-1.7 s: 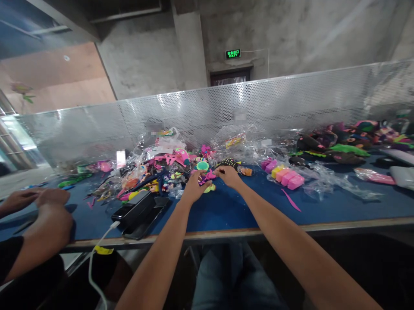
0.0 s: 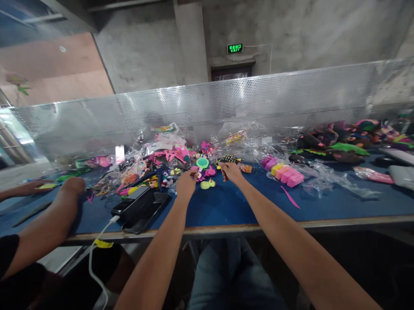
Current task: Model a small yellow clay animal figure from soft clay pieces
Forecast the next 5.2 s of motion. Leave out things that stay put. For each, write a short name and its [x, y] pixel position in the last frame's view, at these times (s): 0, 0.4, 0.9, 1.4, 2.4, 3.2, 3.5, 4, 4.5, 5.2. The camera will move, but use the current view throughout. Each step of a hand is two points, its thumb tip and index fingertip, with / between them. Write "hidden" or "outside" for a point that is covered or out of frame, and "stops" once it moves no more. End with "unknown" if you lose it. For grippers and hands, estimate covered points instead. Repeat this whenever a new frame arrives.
left hand: [197, 174]/[198, 174] [200, 173]/[200, 169] [207, 174]/[207, 172] [199, 173]/[199, 173] [208, 175]/[206, 176] [209, 175]/[206, 176] [206, 172]/[205, 173] [208, 175]/[206, 174] [208, 176]/[207, 175] [201, 170]/[203, 177]
right hand: [217, 163]/[223, 171] [214, 168]/[214, 170] [207, 173]/[208, 177] [218, 162]/[219, 166] [208, 173]/[209, 177] [208, 175]/[210, 178] [208, 175]/[208, 174] [209, 173]/[209, 170] [208, 175]/[207, 171] [210, 166]/[209, 167]

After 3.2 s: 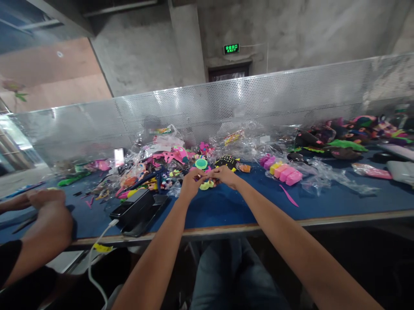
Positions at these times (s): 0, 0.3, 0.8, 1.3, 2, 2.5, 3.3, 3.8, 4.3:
left hand: [208, 176]/[205, 177] [205, 173]/[204, 174] [207, 176]/[205, 175] [207, 177]/[206, 176] [200, 171]/[202, 178] [206, 175]/[203, 176] [203, 170]/[202, 178] [205, 171]/[206, 174] [206, 172]/[207, 181]
right hand: [207, 176]/[208, 179] [206, 176]/[207, 175] [207, 174]/[207, 170] [206, 176]/[205, 172] [209, 167]/[207, 167] [210, 169]/[207, 169] [207, 173]/[206, 172] [207, 175]/[204, 171] [205, 177]/[204, 175]

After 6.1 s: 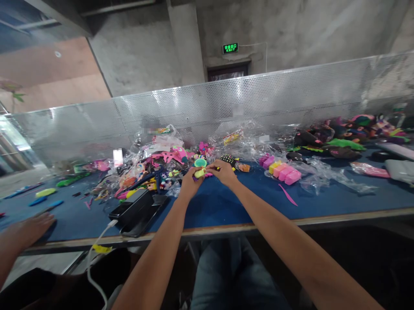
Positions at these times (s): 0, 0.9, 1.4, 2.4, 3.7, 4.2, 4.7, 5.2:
yellow clay animal figure: [200, 173] [199, 172] [200, 172] [199, 173] [195, 180] [195, 181] [199, 180] [203, 168]
left hand: [204, 176]/[203, 170] [202, 174]/[202, 168] [202, 175]/[203, 168] [197, 176]/[201, 169] [193, 166]/[198, 176] [193, 166]/[197, 175] [193, 167]/[196, 171] [202, 171]/[200, 163]
right hand: [206, 168]/[205, 170] [209, 166]/[208, 167] [207, 169]/[210, 168] [207, 173]/[205, 165] [198, 185]/[192, 177] [198, 186]/[191, 178] [197, 189]/[194, 168] [206, 171]/[206, 159]

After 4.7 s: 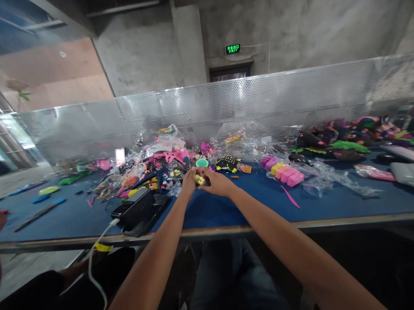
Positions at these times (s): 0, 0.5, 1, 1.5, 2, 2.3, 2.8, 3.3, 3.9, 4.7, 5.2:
yellow clay animal figure: [201, 180] [205, 169] [206, 169] [200, 167] [200, 171] [199, 173] [186, 169] [178, 173] [188, 170] [193, 171] [205, 193]
pink plastic sculpting knife: [290, 197] [290, 197] [290, 197] [290, 197] [290, 197] [290, 197] [290, 197] [290, 197] [284, 191] [278, 193] [261, 204]
left hand: [195, 167]/[198, 171] [204, 171]/[202, 163] [207, 172]/[202, 163] [199, 167]/[197, 165] [197, 168]/[200, 162] [198, 170]/[201, 163] [182, 165]/[184, 165] [176, 167]/[179, 165] [188, 164]/[189, 162] [190, 165]/[190, 164] [199, 180]/[205, 184]
right hand: [199, 189]/[196, 168] [208, 171]/[208, 159] [210, 170]/[209, 158] [209, 173]/[209, 161] [204, 178]/[203, 167] [202, 180]/[201, 167] [240, 155]/[239, 156] [234, 156]/[234, 163] [289, 192]/[294, 192] [281, 191]/[282, 197] [270, 205]/[258, 207]

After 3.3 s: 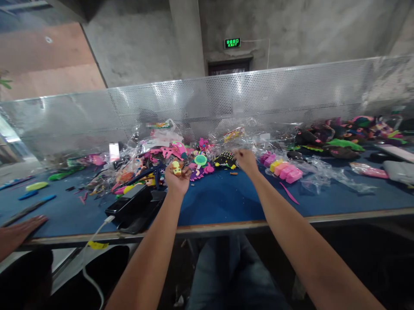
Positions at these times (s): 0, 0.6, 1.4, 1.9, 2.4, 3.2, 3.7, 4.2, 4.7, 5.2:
yellow clay animal figure: [177, 168] [188, 166] [192, 167] [206, 188] [209, 194] [209, 192] [212, 194] [211, 195] [206, 188] [204, 153]
pink plastic sculpting knife: [289, 193] [284, 187] [278, 190] [272, 200] [262, 230] [261, 232] [254, 235] [248, 232] [257, 186] [249, 175]
left hand: [175, 162]/[177, 161] [187, 159]/[188, 158] [189, 160]/[189, 159] [201, 175]/[207, 179] [201, 178]/[208, 181] [202, 177]/[209, 184] [202, 179]/[208, 183] [201, 178]/[207, 185] [202, 177]/[205, 179] [201, 151]/[197, 148]
right hand: [234, 152]/[234, 159] [288, 188]/[293, 188] [281, 187]/[282, 194] [278, 201]/[265, 203] [258, 243]/[238, 234] [257, 241]/[241, 235] [250, 243]/[233, 235] [243, 237]/[229, 228] [253, 191]/[243, 183] [220, 159]/[223, 146]

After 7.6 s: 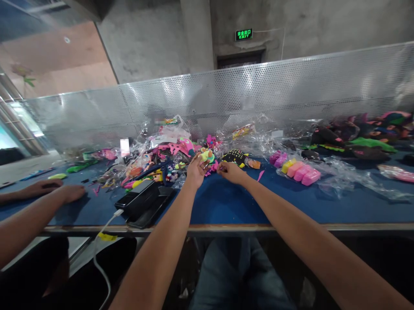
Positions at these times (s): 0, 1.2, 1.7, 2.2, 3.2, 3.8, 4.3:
yellow clay animal figure: [205, 156] [224, 177] stops
small brown clay piece: hidden hidden [241, 172] [217, 162] stops
left hand: [202, 156]/[199, 153] [200, 163]/[195, 152] [205, 166]/[207, 159] [224, 169]/[220, 160] [221, 162]/[223, 163] [220, 162]/[220, 167] [219, 161]/[220, 167]
right hand: [219, 171]/[218, 172] [227, 179]/[221, 167] [241, 173]/[242, 172] [219, 164]/[221, 168] [217, 164]/[214, 160] stops

